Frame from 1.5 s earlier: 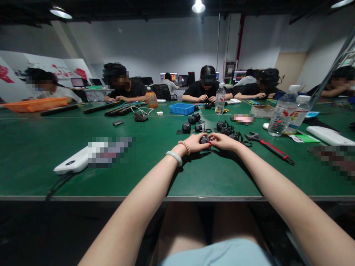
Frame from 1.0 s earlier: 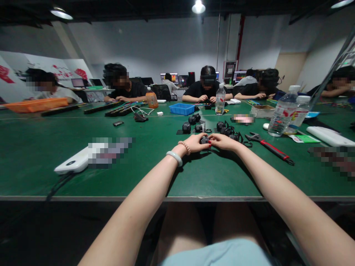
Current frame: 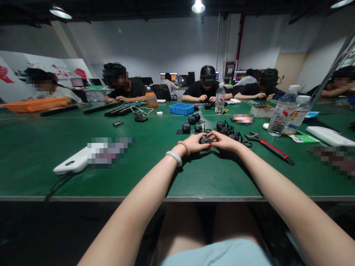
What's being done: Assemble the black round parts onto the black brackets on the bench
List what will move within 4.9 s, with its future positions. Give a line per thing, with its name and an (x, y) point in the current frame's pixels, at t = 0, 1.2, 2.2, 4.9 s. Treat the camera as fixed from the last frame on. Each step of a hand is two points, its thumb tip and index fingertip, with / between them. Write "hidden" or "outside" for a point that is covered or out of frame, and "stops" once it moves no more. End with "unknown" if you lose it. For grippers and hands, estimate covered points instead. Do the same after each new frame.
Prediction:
red-handled adjustable wrench: (269, 146) (269, 146) (269, 146) (255, 136)
right hand: (211, 145)/(207, 138) (211, 145)/(207, 139) (211, 144)/(207, 140) (253, 136)/(256, 135)

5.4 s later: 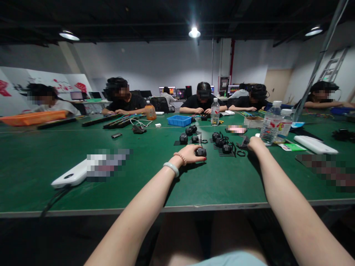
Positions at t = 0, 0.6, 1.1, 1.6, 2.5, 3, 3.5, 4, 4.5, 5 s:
black round part on black bracket: (201, 153) (201, 152) (201, 152) (197, 145) (193, 143) (193, 142) stops
red-handled adjustable wrench: (249, 144) (247, 138) (240, 129) (231, 132) (213, 143) (212, 146) stops
left hand: (205, 159)/(203, 149) (205, 159)/(203, 146) (206, 158)/(203, 146) (202, 147)/(201, 138) (189, 141)/(199, 138) (189, 140)/(199, 137) (190, 140)/(198, 139) (189, 137)/(197, 138) stops
right hand: (250, 147)/(251, 144) (246, 141)/(250, 136) (240, 133)/(240, 128) (229, 136)/(228, 130) (210, 150)/(214, 147) (208, 153)/(212, 149) (208, 153)/(212, 150) (209, 153)/(210, 146) stops

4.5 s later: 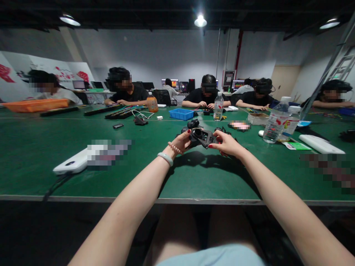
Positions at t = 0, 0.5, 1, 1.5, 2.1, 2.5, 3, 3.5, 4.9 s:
left hand: (191, 130)/(199, 130) (193, 130)/(201, 130) (193, 130)/(203, 128) (195, 132)/(203, 128) (195, 132)/(203, 128) (195, 133)/(202, 128) (198, 139)/(202, 128) (198, 138)/(202, 128) (194, 132)/(202, 127)

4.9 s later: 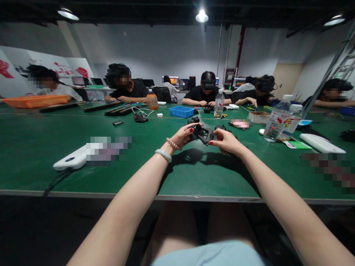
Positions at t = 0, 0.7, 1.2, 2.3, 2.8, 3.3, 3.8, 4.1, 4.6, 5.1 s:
black round part on black bracket: (196, 131) (195, 134) (196, 134) (197, 133) (197, 132) (195, 131) (197, 136) (200, 143) (199, 142) hidden
red-handled adjustable wrench: (214, 136) (215, 137) (215, 138) (214, 137) (214, 137) (219, 133) (231, 125) (241, 120) (253, 127) (253, 137)
left hand: (194, 129)/(202, 125) (191, 128)/(198, 131) (191, 128)/(199, 131) (193, 129)/(201, 128) (193, 129)/(202, 127) (197, 131)/(202, 128) (202, 139)/(199, 132) (205, 148)/(203, 138) (204, 149)/(202, 138) unknown
right hand: (210, 143)/(212, 138) (212, 146)/(213, 137) (211, 146)/(212, 137) (211, 146)/(212, 138) (210, 145)/(212, 137) (213, 142)/(215, 128) (224, 130)/(230, 120) (234, 124)/(243, 118) (247, 130)/(255, 129) (250, 141)/(255, 138)

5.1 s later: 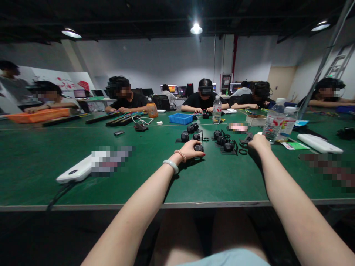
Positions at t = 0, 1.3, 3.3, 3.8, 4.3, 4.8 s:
red-handled adjustable wrench: (252, 140) (255, 146) (263, 154) stops

